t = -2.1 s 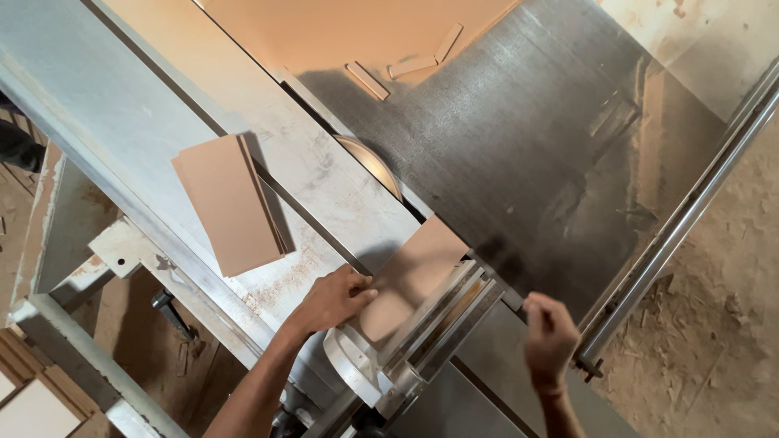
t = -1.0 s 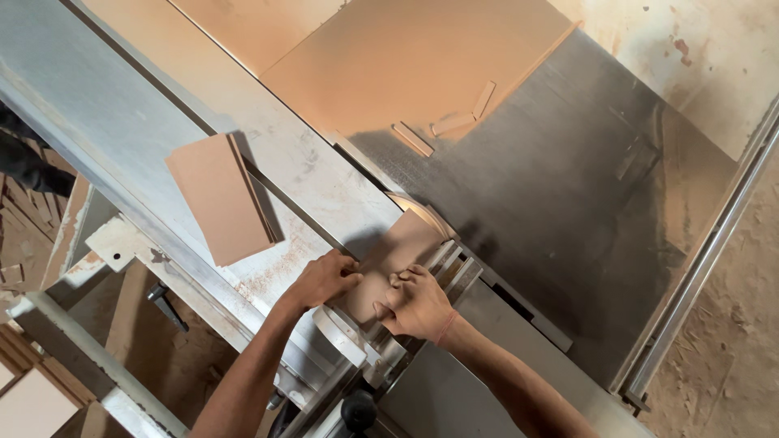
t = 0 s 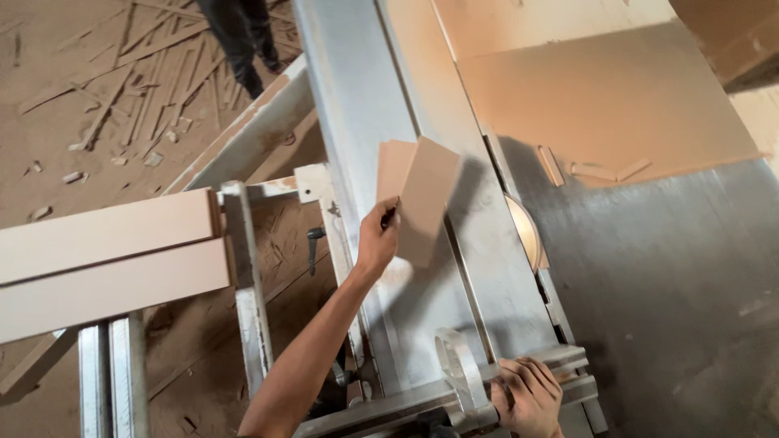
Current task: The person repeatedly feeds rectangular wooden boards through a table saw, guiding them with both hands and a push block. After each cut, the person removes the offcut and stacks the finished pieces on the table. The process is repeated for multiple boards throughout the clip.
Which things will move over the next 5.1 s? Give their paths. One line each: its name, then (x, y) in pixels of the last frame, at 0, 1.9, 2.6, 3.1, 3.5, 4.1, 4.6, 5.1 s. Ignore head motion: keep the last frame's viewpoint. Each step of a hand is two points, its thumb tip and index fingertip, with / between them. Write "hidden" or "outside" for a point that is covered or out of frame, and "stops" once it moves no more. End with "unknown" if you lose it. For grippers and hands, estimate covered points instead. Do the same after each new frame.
small rectangular MDF board: (427, 201) (394, 192) stops
MDF strip: hidden (172, 363) (401, 362) (411, 359) (400, 365) (354, 284) (630, 336) (734, 327)
metal flip stop: (463, 375) (437, 335) (446, 374) (435, 372) stops
sliding saw table with crosscut fence: (453, 243) (403, 234) (459, 255) (453, 246) (444, 245) (451, 241) stops
left hand: (398, 217)/(398, 202) (315, 349)/(309, 308) (375, 364)/(399, 338) (387, 377)/(405, 340) (349, 365)/(330, 343) (279, 289)/(253, 257) (579, 409)/(606, 348) (527, 366)/(532, 349)
right hand: (495, 375)/(502, 369) (452, 337)/(474, 312) (449, 405)/(461, 359) (466, 352)/(484, 349) (465, 355)/(483, 353) (523, 370)/(572, 352) outside/(604, 436) (648, 380)/(649, 381)

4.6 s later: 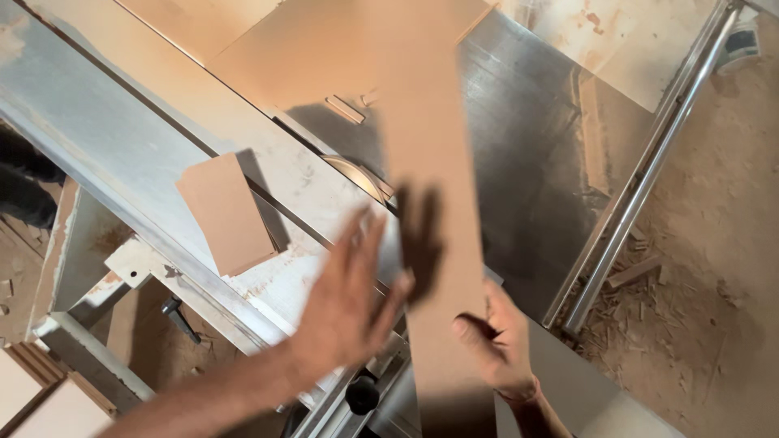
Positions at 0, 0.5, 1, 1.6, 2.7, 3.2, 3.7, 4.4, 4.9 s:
MDF strip: (432, 195) (511, 141) (484, 131) (473, 133) (554, 105) (566, 122) (515, 134) (479, 144) (470, 142)
small rectangular MDF board: hidden hidden hidden hidden (396, 265) (308, 206) (227, 206) stops
left hand: (405, 274)/(377, 215) (407, 271)/(407, 256) (368, 268)/(371, 251) (363, 275)/(359, 269) (364, 275)/(360, 266) (284, 233)/(276, 217) (325, 209)/(328, 204) (368, 269)/(365, 263) (373, 277)/(359, 270)
right hand: (460, 321)/(461, 278) (491, 217)/(496, 217) (477, 150)/(496, 124) (470, 165)/(489, 131) (517, 166)/(546, 156) (572, 160)/(574, 167) (517, 175)/(513, 185) (479, 165)/(491, 133) (471, 166)/(480, 130)

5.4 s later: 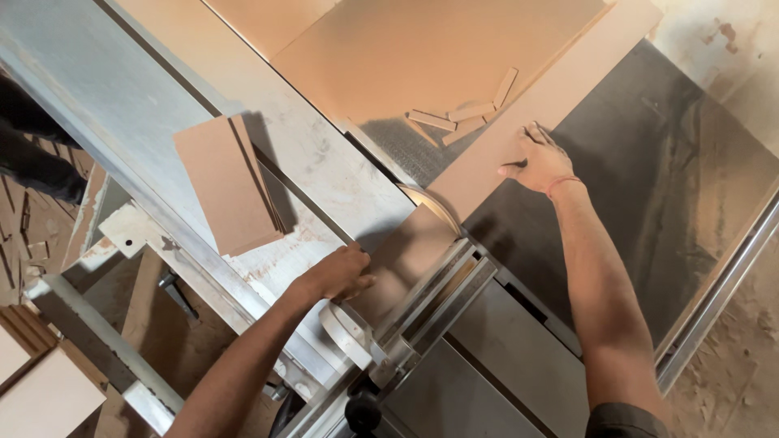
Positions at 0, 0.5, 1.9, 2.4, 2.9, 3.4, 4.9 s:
MDF strip: (517, 140) (585, 135) (479, 192) (478, 194) (477, 182) (552, 172) (442, 216)
small rectangular MDF board: (399, 268) (399, 266) (222, 183) (222, 183) (222, 183) (222, 183) hidden
small rectangular MDF board: hidden hidden hidden hidden hidden (390, 268) (227, 180)
sliding saw table with crosscut fence: (307, 201) (309, 204) (310, 198) (307, 202) (301, 200) (291, 205) (301, 197)
left hand: (372, 283)/(361, 274) (367, 276)/(361, 265) (362, 272)/(364, 263) (356, 285)/(357, 276) (356, 281)/(357, 280) (354, 276)/(350, 265) (359, 266)/(370, 241)
right hand: (503, 172)/(522, 132) (547, 180)/(581, 169) (548, 156)/(555, 156) (506, 186)/(531, 149) (494, 176)/(521, 137) (566, 197)/(559, 166) (547, 166)/(556, 163)

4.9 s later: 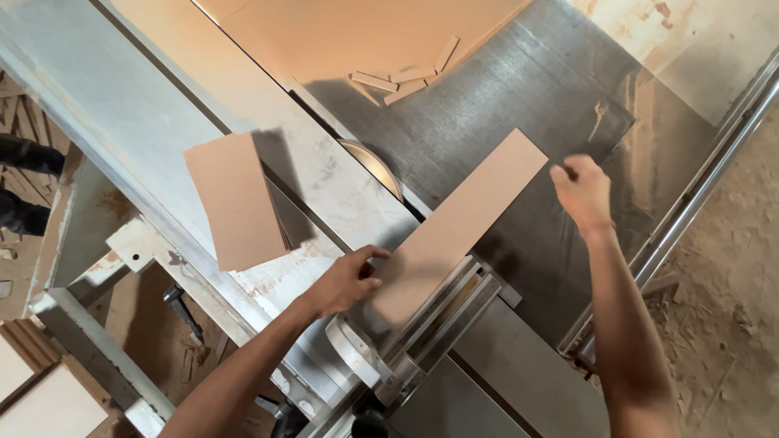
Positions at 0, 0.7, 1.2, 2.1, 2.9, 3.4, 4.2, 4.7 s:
MDF strip: (458, 227) (446, 227) (461, 214) (552, 221) (488, 188) (412, 267) (415, 271) (409, 284)
small rectangular MDF board: hidden hidden hidden (402, 268) (224, 193) (230, 207) stops
left hand: (379, 282)/(387, 256) (370, 283)/(369, 279) (371, 287)/(370, 278) (370, 270)/(365, 250) (248, 228)/(236, 221) (379, 271)/(383, 258) (367, 285)/(372, 273) (365, 289)/(370, 278)
right hand: (551, 173)/(559, 169) (504, 197)/(503, 161) (497, 188)/(498, 153) (565, 190)/(589, 172) (531, 177)/(539, 161) (501, 239)/(505, 223) (391, 325)/(411, 308) (393, 327)/(414, 319)

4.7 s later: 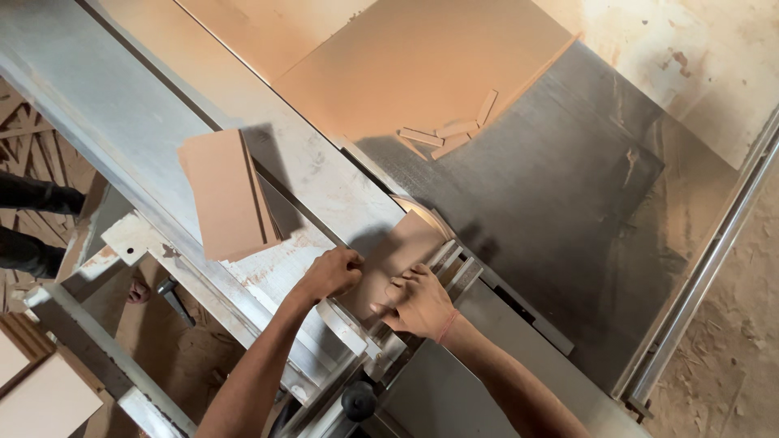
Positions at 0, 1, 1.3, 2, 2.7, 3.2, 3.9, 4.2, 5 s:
MDF strip: (393, 263) (323, 199) (227, 190) stops
MDF strip: hidden outside outside outside outside (248, 341) (315, 330) (305, 320) (309, 349)
metal flip stop: (343, 328) (343, 328) (343, 328) (382, 305) (330, 335) (334, 336) (339, 323) stops
sliding saw table with crosscut fence: (302, 202) (252, 196) (266, 217) (313, 198) (276, 222) (303, 204) (303, 204) (307, 200) (298, 205)
left hand: (352, 274)/(358, 266) (282, 227)/(284, 207) (213, 212)/(204, 194) (50, 350)/(4, 311) (75, 380)/(42, 333) (250, 353)/(232, 324) (298, 348)/(292, 321) (299, 345)/(292, 318) (262, 372)/(243, 385)
right hand: (376, 308)/(398, 302) (361, 321)/(363, 313) (383, 314)/(385, 309) (390, 313)/(404, 269) (340, 399)/(359, 334) (340, 412)/(356, 344) (351, 360)/(344, 312) (363, 288)/(378, 274) (369, 290)/(378, 286)

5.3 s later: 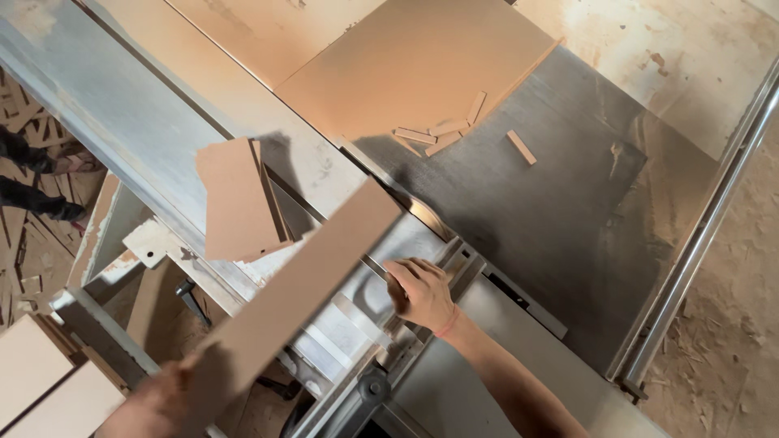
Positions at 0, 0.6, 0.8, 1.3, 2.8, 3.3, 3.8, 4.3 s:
MDF strip: (268, 319) (349, 116) (459, 193) (531, 147) (489, 138) (505, 126) (548, 105) (591, 127)
small rectangular MDF board: hidden hidden hidden hidden hidden hidden (408, 258) (392, 257)
left hand: (216, 357)/(196, 351) (311, 202)/(276, 126) (407, 323)/(400, 264) (413, 261)/(419, 249) (370, 275)/(369, 263) (374, 279)/(369, 272) (374, 274)/(374, 266) (371, 266)/(365, 257)
right hand: (388, 271)/(383, 259) (438, 334)/(440, 289) (470, 322)/(479, 281) (493, 238)/(491, 242) (499, 173)/(522, 135) (494, 169)/(517, 130) (512, 164)/(534, 128) (581, 204)/(610, 182)

